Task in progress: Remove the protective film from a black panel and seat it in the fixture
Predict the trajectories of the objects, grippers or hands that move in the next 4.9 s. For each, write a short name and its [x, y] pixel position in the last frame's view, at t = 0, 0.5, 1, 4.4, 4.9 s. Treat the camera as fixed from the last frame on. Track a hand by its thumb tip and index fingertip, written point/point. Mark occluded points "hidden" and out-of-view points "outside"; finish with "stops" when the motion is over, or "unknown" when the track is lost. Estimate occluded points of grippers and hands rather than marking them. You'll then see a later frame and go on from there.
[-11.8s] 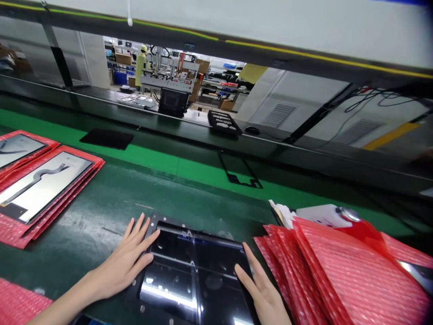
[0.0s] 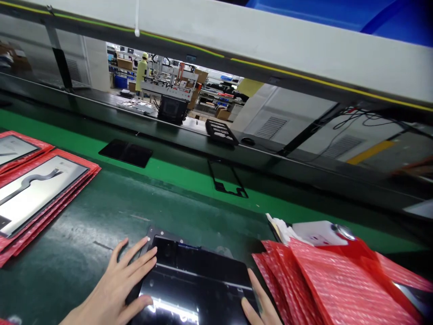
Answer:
glossy black display panel: [198, 291] [196, 289] [194, 295] [177, 296] [192, 300]
left hand: [149, 291]/[158, 260] [146, 290]/[158, 258] [140, 275]/[153, 249] unknown

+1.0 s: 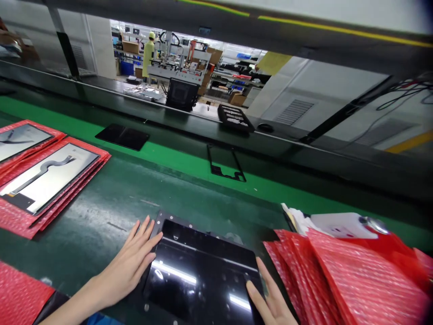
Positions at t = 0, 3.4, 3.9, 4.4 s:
glossy black display panel: [203, 275] [187, 275] [201, 280] [203, 274]
right hand: [251, 279]/[259, 257] [256, 315]/[260, 283] [252, 308]/[256, 279] [255, 294]/[256, 271]

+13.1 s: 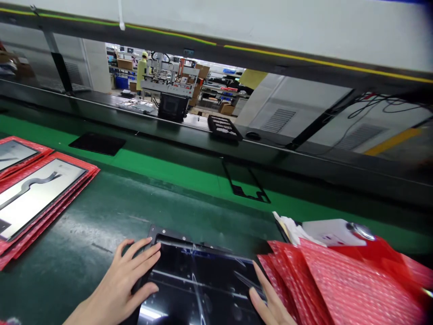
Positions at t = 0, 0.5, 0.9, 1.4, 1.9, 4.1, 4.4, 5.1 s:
glossy black display panel: [202, 291] [201, 289] [198, 290] [203, 297] [204, 308] [185, 296] [186, 294] [194, 294]
left hand: [153, 280]/[162, 254] [150, 280]/[161, 254] [149, 274]/[159, 249] [145, 276]/[160, 253] [148, 299]/[162, 258] [145, 275]/[162, 258] [145, 278]/[161, 254] [138, 304]/[158, 257]

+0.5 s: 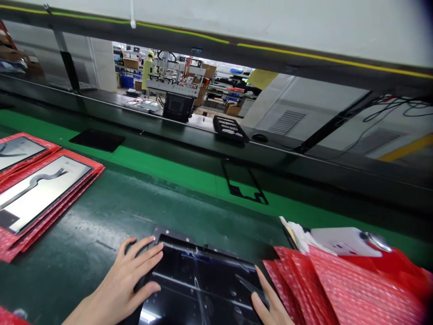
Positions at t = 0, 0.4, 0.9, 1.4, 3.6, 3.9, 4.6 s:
glossy black display panel: [204, 292] [201, 292] [207, 301] [207, 311] [188, 298] [189, 296] [197, 296]
left hand: [153, 280]/[164, 254] [151, 274]/[162, 250] [148, 276]/[164, 254] [150, 299]/[165, 258] [148, 275]/[165, 259] [148, 277]/[164, 254] [140, 303]/[161, 257]

